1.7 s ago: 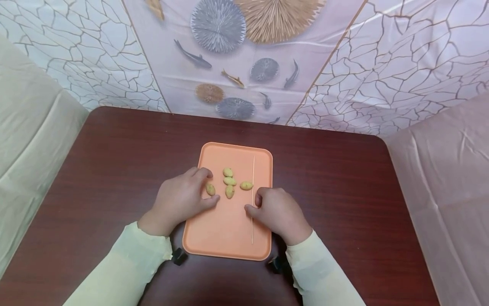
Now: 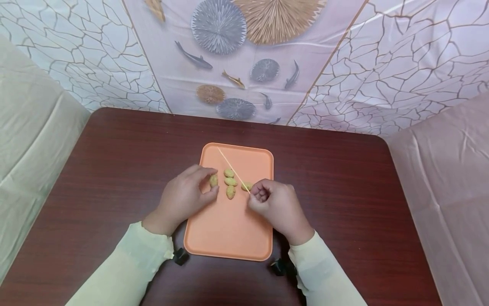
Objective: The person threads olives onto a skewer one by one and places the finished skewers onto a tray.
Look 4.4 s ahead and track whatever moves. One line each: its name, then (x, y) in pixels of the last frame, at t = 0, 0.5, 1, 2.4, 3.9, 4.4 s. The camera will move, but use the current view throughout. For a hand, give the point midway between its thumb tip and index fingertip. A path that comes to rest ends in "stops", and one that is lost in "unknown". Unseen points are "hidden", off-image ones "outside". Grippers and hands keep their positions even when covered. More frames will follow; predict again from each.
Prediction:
thin wooden skewer: (244, 185) (237, 174) (248, 180) (238, 186) stops
green olive: (214, 181) (212, 174) (205, 165) (197, 164) (200, 159) (199, 159)
left hand: (222, 179) (221, 174) (214, 166) (207, 162) (205, 157) (205, 157)
right hand: (259, 197) (254, 187) (267, 193) (258, 196) stops

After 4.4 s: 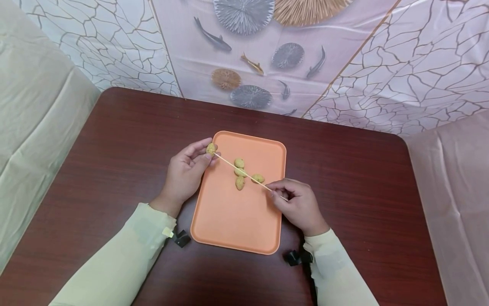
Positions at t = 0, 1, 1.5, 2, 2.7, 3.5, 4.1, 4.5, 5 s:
green olive: (212, 149) (212, 150) (212, 148) (212, 149) (214, 154) (216, 155) (217, 156) stops
left hand: (217, 146) (219, 149) (216, 146) (217, 149) (220, 154) (221, 156) (222, 158) stops

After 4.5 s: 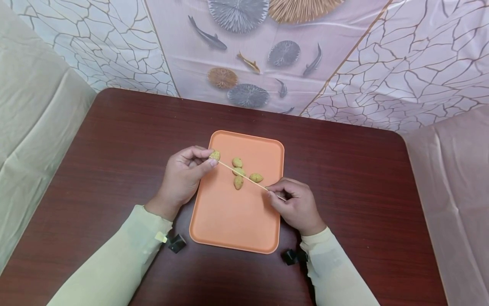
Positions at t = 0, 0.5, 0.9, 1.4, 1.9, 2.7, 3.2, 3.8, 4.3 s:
green olive: (215, 156) (216, 157) (217, 157) (220, 158) (222, 159) (229, 162) (237, 165) (242, 168) (247, 169)
left hand: (220, 159) (220, 160) (221, 161) (222, 163) (224, 164) (232, 166) (239, 170) (244, 172) (248, 173)

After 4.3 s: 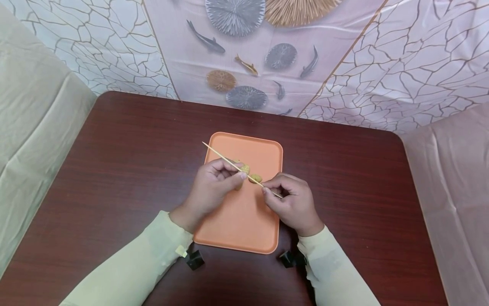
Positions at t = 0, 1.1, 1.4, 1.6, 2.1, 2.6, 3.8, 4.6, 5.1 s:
thin wooden skewer: (241, 171) (238, 168) (239, 168) (239, 168) (241, 165) (251, 155) (273, 147) (268, 150) (258, 158)
green olive: (245, 170) (252, 175) (255, 176) (256, 177) (258, 174) (264, 170) (278, 161) (275, 164) (267, 169)
green olive: (256, 178) (256, 178) (256, 178) (256, 178) (256, 178) (256, 178) (260, 178) (240, 159) (224, 142)
left hand: (247, 174) (254, 179) (258, 178) (259, 178) (261, 177) (257, 165) (257, 180) (252, 160) (230, 139)
right hand: (267, 188) (264, 187) (264, 187) (265, 187) (267, 184) (274, 177) (288, 168) (286, 170) (278, 174)

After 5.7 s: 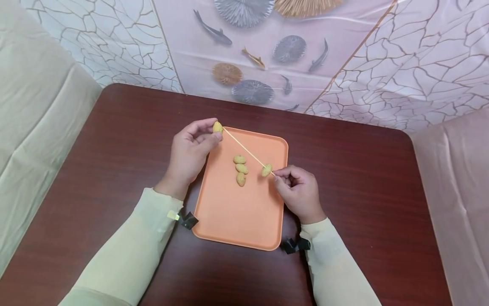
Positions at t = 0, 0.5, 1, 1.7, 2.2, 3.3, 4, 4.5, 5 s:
green olive: (218, 128) (216, 126) (217, 128) (216, 129) (216, 130) (227, 138) (233, 140) (236, 143) (239, 143)
left hand: (225, 127) (223, 125) (224, 127) (223, 130) (223, 131) (234, 139) (240, 141) (242, 143) (246, 145)

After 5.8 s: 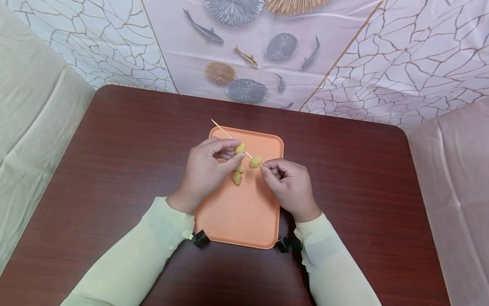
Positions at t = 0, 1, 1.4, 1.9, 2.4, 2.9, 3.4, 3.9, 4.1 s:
thin wooden skewer: (243, 150) (243, 148) (243, 148) (254, 144) (254, 145) stops
green olive: (255, 162) (255, 162) (258, 161) (266, 158) (266, 159) stops
green olive: (241, 148) (246, 153) (248, 151) (257, 149) (257, 151) stops
green olive: (237, 178) (237, 178) (237, 178) (237, 178) (237, 178) (237, 177) (238, 167) (227, 143) (220, 137)
left hand: (248, 150) (253, 155) (251, 154) (244, 175) (244, 181) (243, 179) (245, 170) (234, 145) (226, 137)
right hand: (266, 169) (266, 169) (268, 167) (275, 164) stops

